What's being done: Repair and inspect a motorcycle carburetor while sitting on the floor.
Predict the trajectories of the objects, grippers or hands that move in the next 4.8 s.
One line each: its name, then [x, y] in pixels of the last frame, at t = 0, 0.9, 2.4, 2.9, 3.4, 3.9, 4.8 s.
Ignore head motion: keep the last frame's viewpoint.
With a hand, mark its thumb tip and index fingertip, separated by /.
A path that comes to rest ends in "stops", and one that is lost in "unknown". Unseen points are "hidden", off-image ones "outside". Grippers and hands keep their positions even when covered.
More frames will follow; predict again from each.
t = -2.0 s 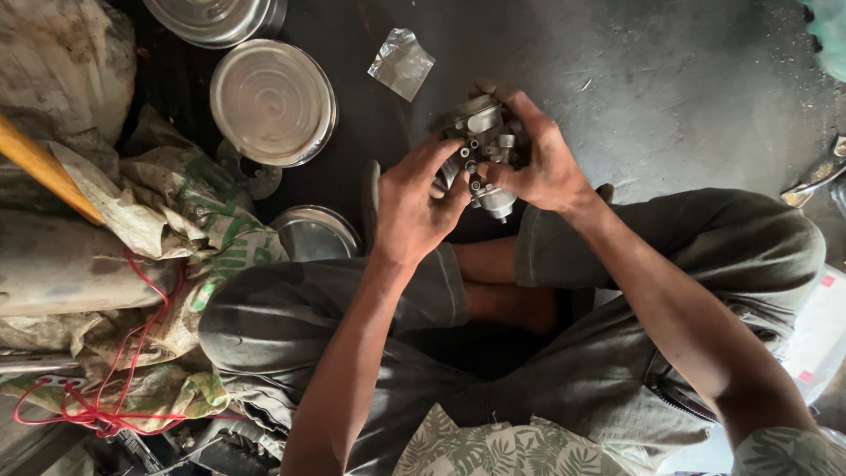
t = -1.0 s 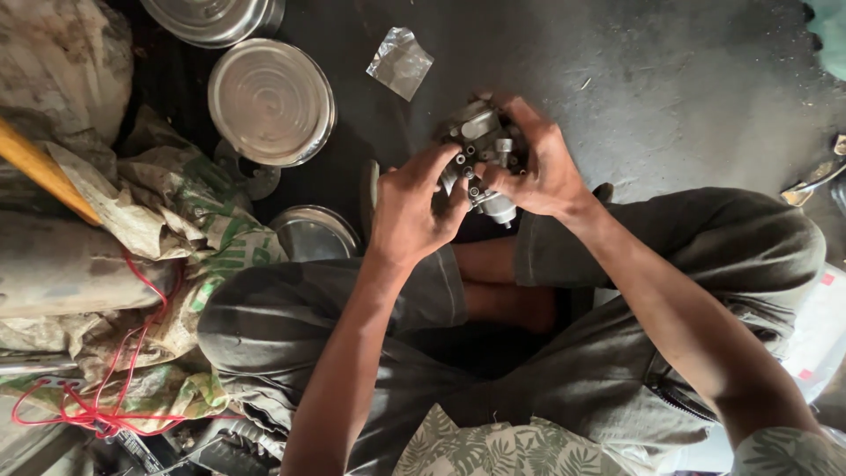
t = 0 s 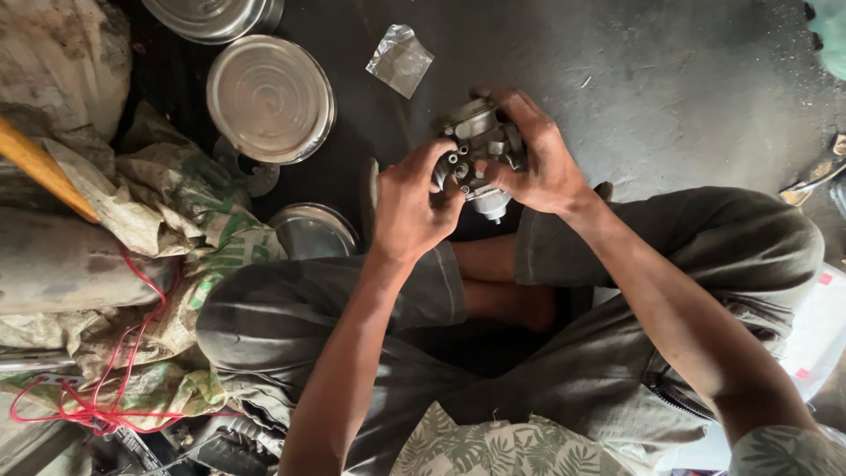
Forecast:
right hand: [484, 167]/[480, 92] [473, 178]/[478, 87] [473, 180]/[474, 100] [478, 178]/[475, 99] stops

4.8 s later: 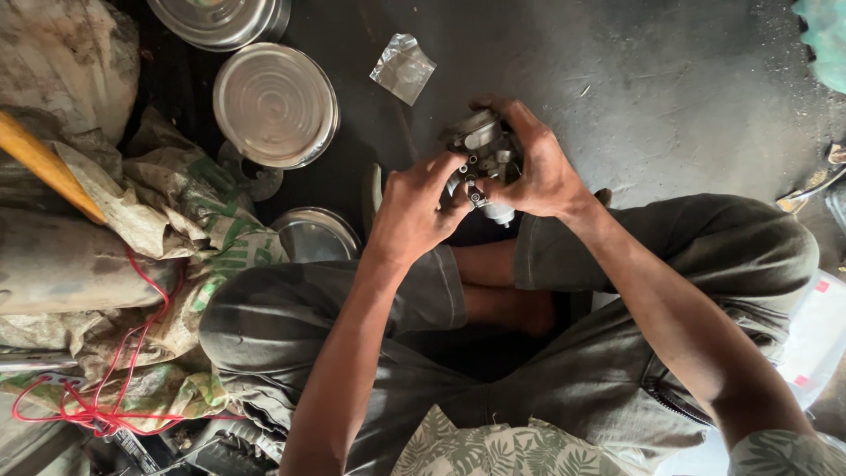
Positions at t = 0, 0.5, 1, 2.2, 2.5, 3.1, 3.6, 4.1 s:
right hand: [482, 185]/[478, 104] [483, 184]/[478, 105] [482, 183]/[480, 103] [484, 182]/[482, 101] [485, 181]/[485, 102] [484, 177]/[480, 101] [493, 169]/[483, 97] [487, 176]/[483, 91]

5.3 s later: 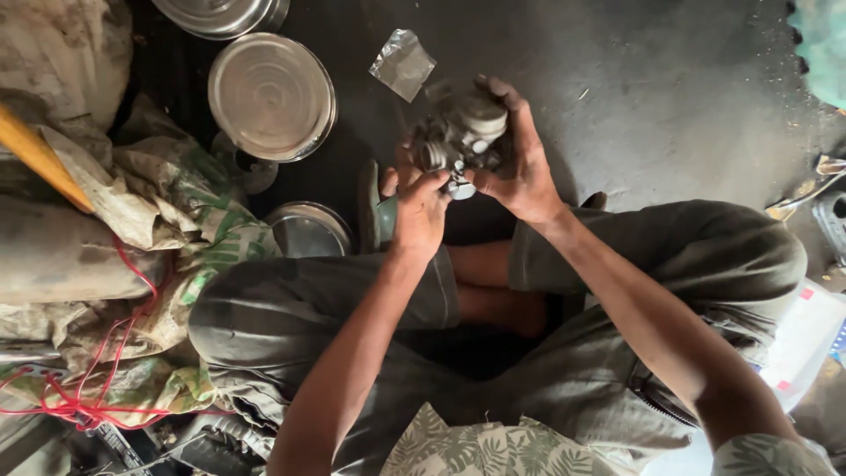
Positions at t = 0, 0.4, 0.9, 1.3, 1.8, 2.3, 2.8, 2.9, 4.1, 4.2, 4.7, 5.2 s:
grey metal motorcycle carburetor: [459, 136] [461, 132] [462, 132] [465, 131] [468, 128] [468, 128] [471, 128] [471, 128] [480, 132] [480, 133] [483, 137] [455, 125]
left hand: [439, 176]/[423, 127] [452, 184]/[417, 111] [456, 185]/[414, 111] [472, 182]/[415, 109] [481, 177]/[413, 113] [483, 176]/[412, 114] [484, 178]/[413, 116] [484, 179]/[413, 116] [487, 175]/[425, 118] [487, 176]/[428, 120] [483, 181]/[434, 121] [476, 169]/[401, 106]
right hand: [463, 176]/[489, 83] [473, 181]/[492, 84] [470, 180]/[491, 86] [485, 187]/[505, 76] [486, 187]/[510, 70] [481, 181]/[510, 74] [482, 182]/[509, 74] [482, 180]/[510, 74] [494, 184]/[530, 95] [493, 184]/[531, 95] [497, 178]/[521, 91] [478, 182]/[490, 80]

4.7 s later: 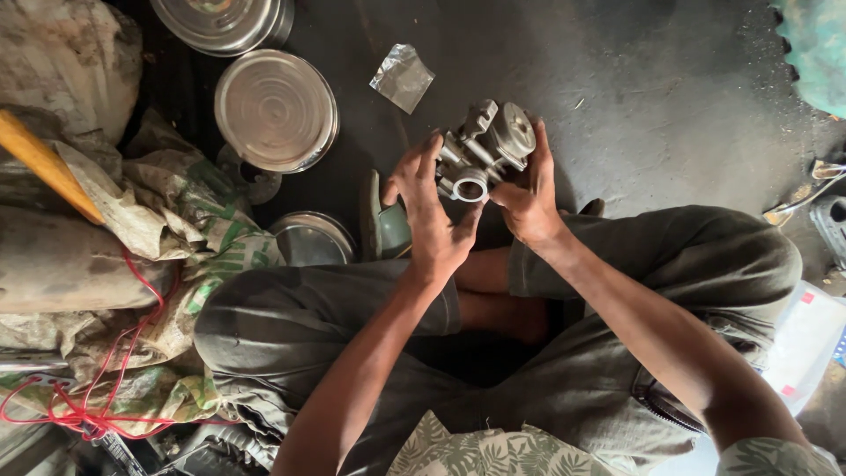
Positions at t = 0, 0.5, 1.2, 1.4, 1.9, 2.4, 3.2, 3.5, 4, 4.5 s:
grey metal motorcycle carburetor: [484, 153] [456, 143] [459, 144] [458, 147] [454, 147] [454, 144] [461, 146] [462, 148] [456, 148] [454, 148]
left hand: [484, 196]/[436, 139] [477, 185]/[405, 125] [477, 185]/[409, 121] [476, 187]/[413, 128] [475, 182]/[407, 115] [478, 180]/[400, 109] [481, 183]/[413, 127] [480, 181]/[418, 130] [473, 184]/[408, 126] [474, 186]/[410, 128]
right hand: [498, 193]/[520, 110] [479, 197]/[490, 100] [481, 191]/[491, 105] [478, 193]/[488, 105] [484, 181]/[485, 107] [476, 183]/[480, 114] [488, 191]/[482, 111] [493, 193]/[483, 107] [480, 177]/[509, 94] [482, 171]/[510, 103]

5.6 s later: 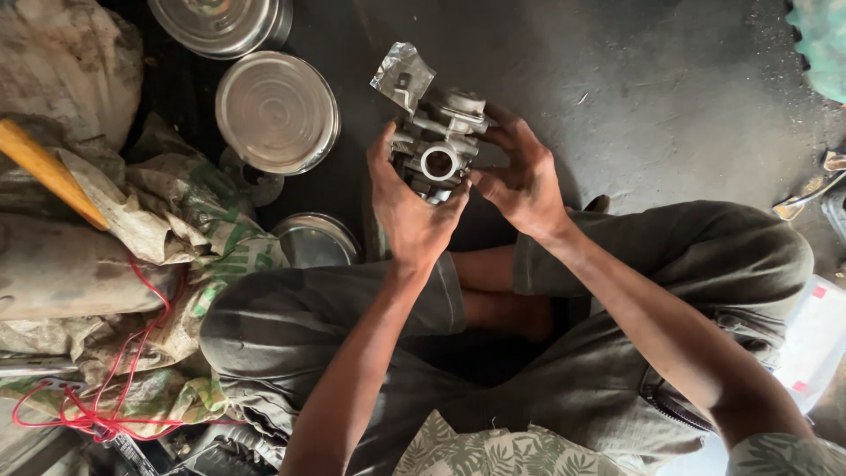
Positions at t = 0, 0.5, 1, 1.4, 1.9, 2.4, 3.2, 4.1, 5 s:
grey metal motorcycle carburetor: [440, 144] [443, 147] [443, 148] [459, 152] [461, 153] [444, 148] [440, 148] [454, 141] [453, 146]
left hand: [473, 178]/[392, 125] [475, 176]/[396, 125] [470, 183]/[397, 126] [474, 194]/[424, 117] [474, 200]/[431, 120] [476, 185]/[426, 121] [476, 177]/[399, 113] [425, 158]/[405, 122] [415, 158]/[417, 160]
right hand: [469, 173]/[485, 102] [467, 172]/[484, 103] [475, 170]/[498, 107] [490, 176]/[483, 126] [495, 178]/[485, 137] [486, 164]/[482, 133] [479, 169]/[484, 157] [465, 193]/[497, 101] [466, 185]/[479, 103]

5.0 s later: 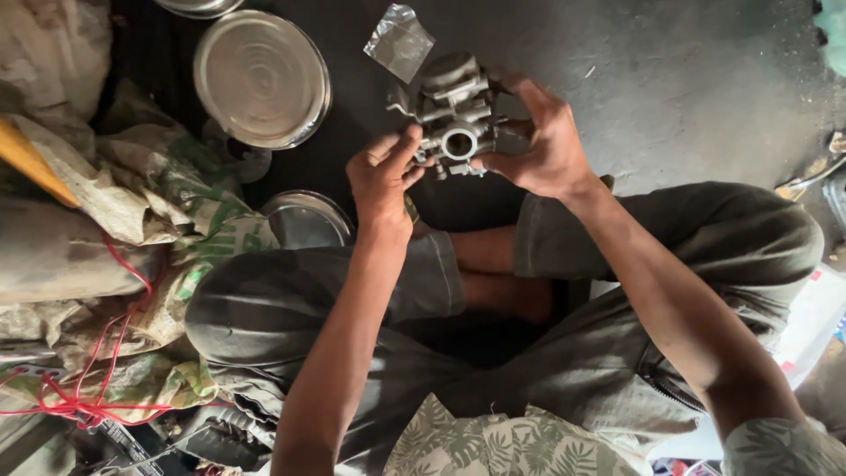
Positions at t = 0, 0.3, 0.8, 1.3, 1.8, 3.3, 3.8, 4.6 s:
grey metal motorcycle carburetor: [455, 119] [457, 120] [459, 119] [460, 119] [443, 141] [444, 157] [446, 144] [483, 121]
left hand: [414, 131]/[415, 135] [419, 130]/[411, 120] [430, 140]/[404, 108] [426, 136]/[396, 104] [398, 119]/[421, 115] [392, 125]/[421, 123] [423, 140]/[417, 123] [418, 135]/[421, 100]
right hand: [468, 162]/[484, 71] [469, 161]/[484, 70] [471, 157]/[481, 73] [475, 164]/[479, 80] [474, 163]/[474, 103] [463, 194]/[470, 148] [457, 177]/[456, 129] [539, 101]/[479, 103]

